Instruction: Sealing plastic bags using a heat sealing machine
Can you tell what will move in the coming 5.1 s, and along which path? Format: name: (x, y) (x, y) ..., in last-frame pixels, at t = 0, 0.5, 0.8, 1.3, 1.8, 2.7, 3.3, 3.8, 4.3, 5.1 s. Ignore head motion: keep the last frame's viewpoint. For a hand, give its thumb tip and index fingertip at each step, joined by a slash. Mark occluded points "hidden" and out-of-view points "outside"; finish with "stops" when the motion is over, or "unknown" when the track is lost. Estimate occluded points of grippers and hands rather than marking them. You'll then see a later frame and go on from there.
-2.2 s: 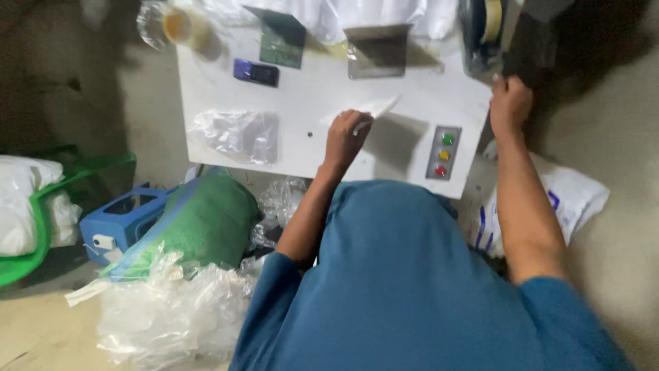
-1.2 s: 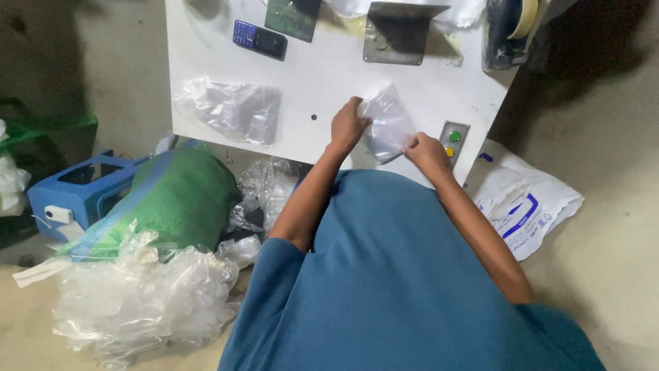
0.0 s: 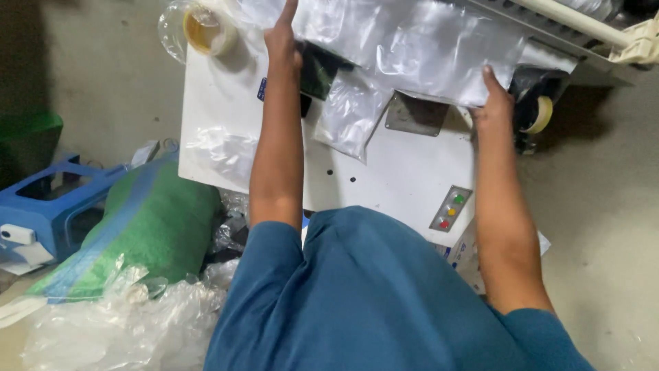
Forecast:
stack of clear plastic bags: (448, 54) (590, 115) (603, 162) (459, 293) (436, 244) (449, 243) (454, 259) (474, 292) (530, 296) (556, 331)
stack of clear plastic bags: (335, 23) (302, 66) (414, 165) (392, 157) stops
single clear wrapper bag: hidden hidden hidden hidden hidden hidden (289, 226) (400, 268) (501, 307) outside
left hand: (287, 0)/(291, 24) (319, 83)/(309, 70) (403, 162)/(399, 150) (414, 285)/(423, 239) (414, 242)/(401, 228) (322, 164)/(322, 165) (297, 172)/(297, 169) (361, 183)/(356, 181) (405, 186)/(406, 197) (497, 257)/(495, 257)
right hand: (486, 69)/(483, 73) (563, 132)/(587, 119) (583, 173)/(619, 145) (478, 289)/(476, 272) (467, 217)/(431, 208) (428, 216)/(432, 197) (436, 219)/(443, 204) (426, 226)/(438, 212) (457, 223)/(466, 211) (457, 220)/(449, 215)

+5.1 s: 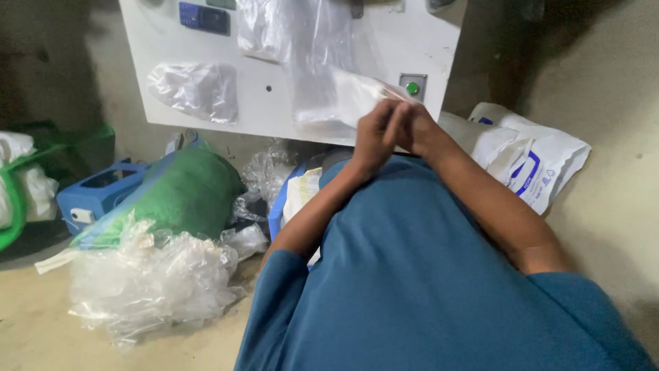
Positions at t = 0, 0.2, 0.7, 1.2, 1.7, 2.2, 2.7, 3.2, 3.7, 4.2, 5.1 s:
stack of clear plastic bags: (366, 98) (342, 115) (319, 125) (319, 125) (319, 125) (319, 125) (319, 125) (307, 108) (307, 101) (263, 109) (276, 93)
stack of clear plastic bags: (321, 62) (321, 62) (323, 55) (341, 89) (355, 131) (348, 84) (413, 55) (347, 89) (346, 85) (344, 97) (361, 80)
single clear wrapper bag: (373, 100) (361, 112) (322, 123) (322, 123) (322, 123) (322, 123) (322, 123) (305, 112) (305, 107) (252, 114) (265, 99)
left hand: (402, 107)/(404, 111) (379, 92)/(378, 90) (322, 58)/(293, 64) (316, 133)/(309, 114) (332, 127)/(329, 114) (343, 76)/(332, 79) (357, 113)/(356, 106) (342, 108)/(334, 80) (346, 118)/(338, 83) (281, 100)/(281, 88) (212, 77)/(216, 84)
right hand: (384, 99)/(374, 97) (405, 102)/(402, 88) (331, 86)/(356, 56) (387, 116)/(385, 65) (372, 130)/(379, 129) (350, 95)/(361, 79) (408, 78)/(425, 67) (356, 98)/(366, 69) (333, 90)/(366, 84) (359, 95)/(362, 86) (378, 77)/(381, 79)

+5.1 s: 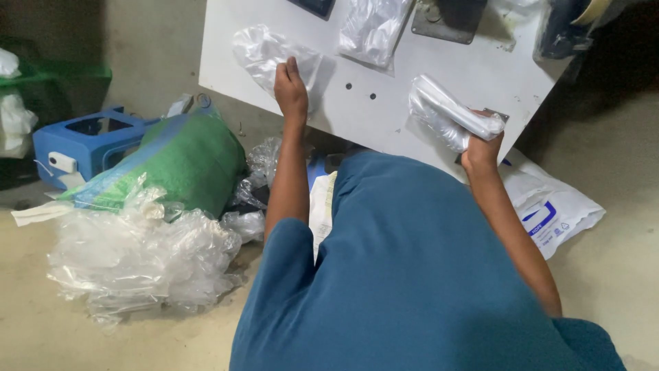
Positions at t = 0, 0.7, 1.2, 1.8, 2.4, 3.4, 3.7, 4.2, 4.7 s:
stack of clear plastic bags: (445, 122) (502, 123) (556, 138) (653, 159) (541, 165) (614, 160) (541, 128) (480, 98) (454, 125)
stack of clear plastic bags: (453, 108) (463, 108) (472, 117) (487, 115) (445, 125) (470, 110) (441, 103) (438, 92) (421, 118)
single clear wrapper bag: (439, 128) (499, 128) (556, 142) outside (550, 173) hidden hidden hidden hidden
single clear wrapper bag: (283, 64) (295, 64) (308, 72) (331, 76) (402, 118) (458, 105) (451, 108) (442, 84) (421, 118)
left hand: (301, 61)/(297, 69) (303, 79)/(302, 89) (315, 60)/(312, 62) (344, 51)/(336, 52) (419, 91)/(409, 94) (500, 125)/(497, 123) (490, 121)/(497, 112) (428, 91)/(443, 76) (417, 107)/(414, 96)
right hand: (472, 110)/(473, 113) (477, 111)/(480, 112) (484, 118)/(490, 119) (498, 117)/(501, 119) (483, 130)/(490, 129) (484, 117)/(472, 123) (486, 93)/(483, 93) (425, 108)/(447, 87) (421, 121)/(444, 83)

